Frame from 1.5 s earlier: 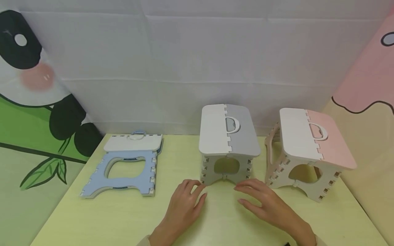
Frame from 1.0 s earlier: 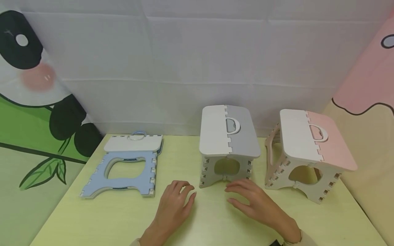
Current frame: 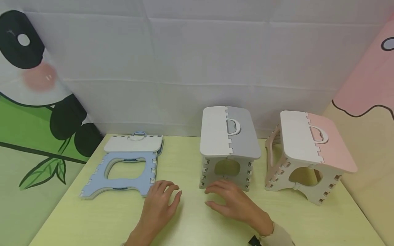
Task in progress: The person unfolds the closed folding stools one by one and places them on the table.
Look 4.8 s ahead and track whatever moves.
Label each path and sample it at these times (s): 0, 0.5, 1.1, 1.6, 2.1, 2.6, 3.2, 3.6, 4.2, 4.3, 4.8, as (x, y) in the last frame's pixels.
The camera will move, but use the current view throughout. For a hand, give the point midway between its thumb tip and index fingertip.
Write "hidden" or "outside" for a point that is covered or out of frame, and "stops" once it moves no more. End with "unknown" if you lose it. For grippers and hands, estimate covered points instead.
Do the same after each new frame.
left hand: (174, 190) (164, 188) (149, 186) (140, 184) (132, 182) (125, 181) (114, 182) (109, 182) (102, 181) (101, 181) (99, 182)
right hand: (201, 198) (192, 199) (184, 199) (178, 195) (171, 194) (166, 193) (160, 192) (154, 190) (146, 190) (145, 190) (142, 192)

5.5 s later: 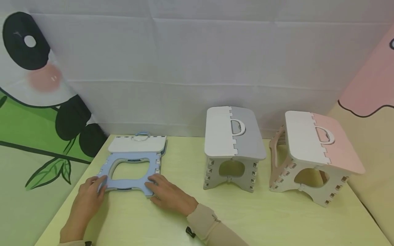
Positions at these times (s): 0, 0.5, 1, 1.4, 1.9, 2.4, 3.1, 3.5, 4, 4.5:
blue and white folding stool: (130, 164) (131, 164) (131, 164) (131, 164) (133, 166) (135, 168) (140, 170) (142, 172) stops
left hand: (101, 182) (100, 182) (100, 182) (102, 182) (104, 182) (106, 183) (111, 184) (113, 184) (121, 185) (137, 194)
right hand: (144, 189) (143, 187) (142, 188) (142, 190) (142, 195) (142, 200) (142, 208) (143, 213) (146, 204) (148, 198)

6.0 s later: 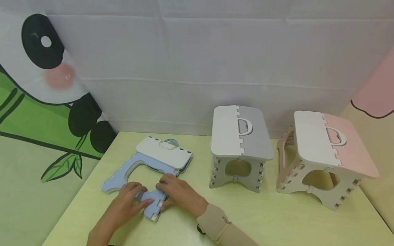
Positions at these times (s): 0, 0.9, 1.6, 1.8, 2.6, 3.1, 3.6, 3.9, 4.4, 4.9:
left hand: (145, 197) (146, 205) (141, 208) (139, 209) (135, 210) (132, 210) (138, 204) (141, 200) (147, 199) (149, 199)
right hand: (154, 198) (149, 202) (146, 204) (145, 204) (143, 204) (142, 202) (143, 201) (147, 192) (159, 175) (171, 163)

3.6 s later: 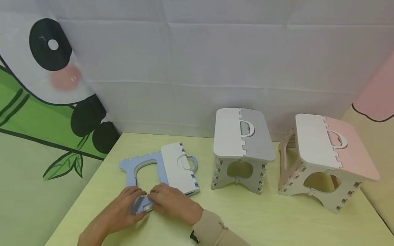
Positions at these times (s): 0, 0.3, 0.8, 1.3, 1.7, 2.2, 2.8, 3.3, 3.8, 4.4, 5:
left hand: (142, 203) (145, 200) (151, 198) (153, 198) (151, 199) (151, 200) (151, 199) (151, 199) (149, 200) (147, 197) (146, 194)
right hand: (147, 201) (151, 191) (162, 175) (174, 164) (180, 162) (184, 161) (186, 160) (187, 161) (186, 160) (186, 156) (185, 150)

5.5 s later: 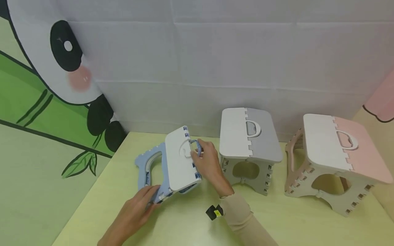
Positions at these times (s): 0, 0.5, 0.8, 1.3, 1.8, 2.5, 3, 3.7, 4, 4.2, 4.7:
blue and white folding stool: (168, 167) (171, 166) (171, 164) (173, 163) (175, 162) (175, 160) (175, 159) (171, 159) (169, 159) stops
left hand: (155, 193) (157, 193) (158, 193) (160, 192) (164, 191) (166, 191) (168, 191) (169, 191) stops
right hand: (190, 145) (192, 141) (191, 139) (190, 136) (187, 133) (180, 131) (175, 131) (165, 135) (161, 138) (159, 142) (163, 148)

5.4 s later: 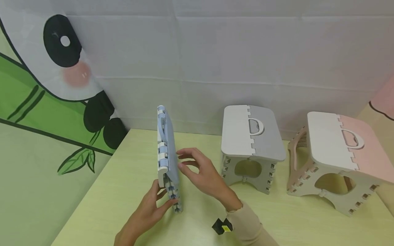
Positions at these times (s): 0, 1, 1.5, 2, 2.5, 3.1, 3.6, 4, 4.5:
left hand: (168, 186) (168, 186) (168, 186) (168, 186) (167, 187) (165, 188) (164, 190) (162, 190) (159, 189)
right hand: (173, 159) (175, 176) (172, 182) (170, 186) (168, 186) (168, 186) (171, 185) stops

